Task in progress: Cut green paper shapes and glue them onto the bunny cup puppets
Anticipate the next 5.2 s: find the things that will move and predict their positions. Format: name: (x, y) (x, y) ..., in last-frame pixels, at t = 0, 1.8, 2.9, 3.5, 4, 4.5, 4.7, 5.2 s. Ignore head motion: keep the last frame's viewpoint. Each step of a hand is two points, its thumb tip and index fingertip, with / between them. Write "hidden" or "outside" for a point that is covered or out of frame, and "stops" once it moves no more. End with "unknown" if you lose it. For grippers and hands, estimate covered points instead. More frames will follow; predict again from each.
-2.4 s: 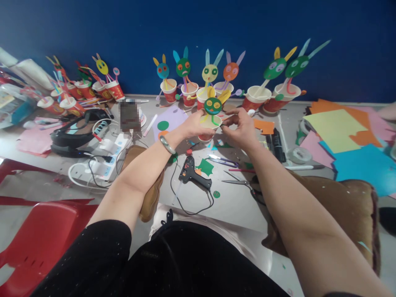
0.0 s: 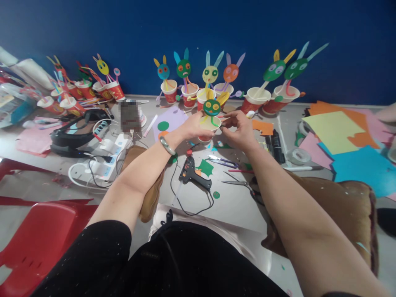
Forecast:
small green paper circle: (216, 195) (216, 195) (216, 195) hidden hidden (210, 204) (205, 204) (193, 201)
red cup puppet with green bunny face and yellow ears: (209, 125) (209, 124) (208, 126) (203, 132) stops
left hand: (213, 135)/(211, 115) (214, 136)/(211, 117) (197, 141)/(197, 123) (203, 207)/(208, 188) (206, 251)/(208, 238) (208, 223)/(204, 210) (203, 219)/(199, 210) (186, 211)/(183, 209)
right hand: (218, 128)/(222, 117) (217, 128)/(224, 114) (227, 150)/(227, 145) (215, 189)/(213, 187) (221, 192)/(219, 196) (208, 206)/(210, 209) (202, 206)/(202, 208) (194, 199)/(194, 196)

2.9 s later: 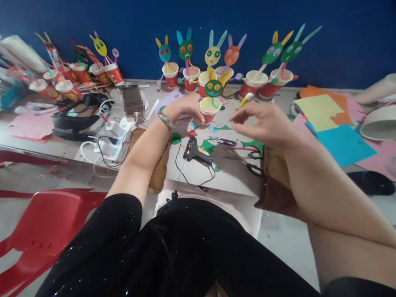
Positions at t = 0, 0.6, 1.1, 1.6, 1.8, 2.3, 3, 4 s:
black hot glue gun: (195, 152) (195, 152) (195, 152) (195, 152) (195, 152) (195, 152) (204, 150) (259, 159)
small green paper circle: (217, 169) hidden hidden (214, 174) (210, 175) (198, 174) (178, 152) (205, 138)
left hand: (200, 123)/(200, 106) (210, 173)/(214, 158) (212, 211)/(213, 203) (215, 186)/(210, 179) (211, 183)/(205, 180) (194, 180)/(191, 180) (176, 158)/(173, 159) (202, 143)/(200, 144)
right hand: (230, 126)/(230, 121) (217, 166)/(215, 166) (222, 167)/(220, 171) (215, 173)/(214, 178) (209, 173)/(208, 178) (201, 170)/(199, 169) (206, 159)/(204, 148) (239, 165)/(240, 166)

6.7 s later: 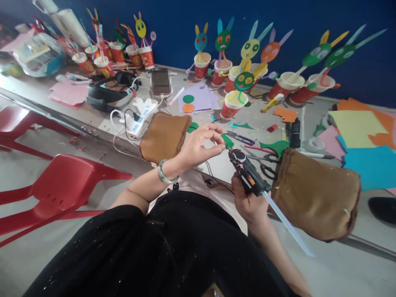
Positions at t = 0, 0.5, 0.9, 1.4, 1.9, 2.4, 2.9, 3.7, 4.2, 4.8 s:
black hot glue gun: (247, 172) (247, 171) (248, 171) (246, 171) (264, 166) (248, 159) stops
small green paper circle: (227, 146) (226, 145) (226, 145) (226, 145) (218, 132) (220, 109) hidden hidden hidden (232, 139)
left hand: (225, 147)/(221, 147) (224, 147)/(221, 147) (224, 147)/(221, 146) (224, 147)/(220, 147) (212, 134)/(210, 134) (213, 111)/(212, 112) (221, 139)/(226, 144) (220, 154)/(218, 162) (215, 155)/(219, 166) (225, 140)/(224, 137)
right hand: (231, 177)/(232, 176) (231, 176)/(232, 174) (231, 176)/(233, 172) (231, 175)/(232, 172) (248, 173)/(261, 165) (247, 167)/(259, 152) (252, 150)/(252, 151) (234, 144)/(239, 150) (228, 150)/(236, 153) (233, 137)/(239, 145)

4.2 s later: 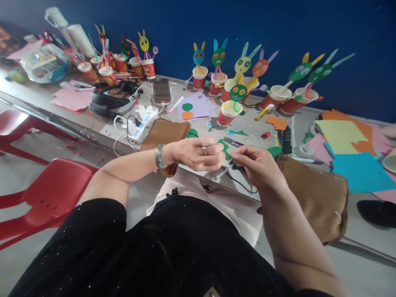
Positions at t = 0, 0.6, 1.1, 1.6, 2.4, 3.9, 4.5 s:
small green paper circle: hidden (229, 145) (224, 138) (223, 132) (224, 115) (240, 106) (240, 108)
left hand: (214, 159)/(217, 170) (222, 145)/(221, 143) (221, 138)/(216, 140) (217, 133)/(217, 135) (213, 113)/(216, 108) (213, 113)/(213, 113) (214, 113)/(213, 112)
right hand: (225, 155)/(233, 158) (229, 142)/(236, 150) (222, 136)/(229, 143) (221, 134)/(227, 137) (224, 118)/(226, 119) (239, 110)/(240, 112) (240, 110)/(239, 112)

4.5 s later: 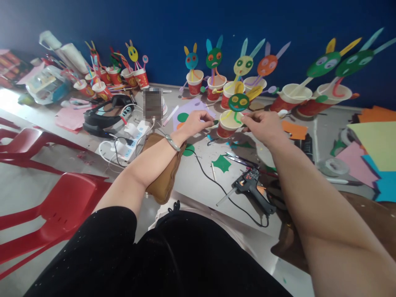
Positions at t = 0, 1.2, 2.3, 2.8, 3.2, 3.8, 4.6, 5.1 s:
left hand: (211, 124)/(210, 123) (213, 120)/(209, 119) (218, 121)/(215, 123) stops

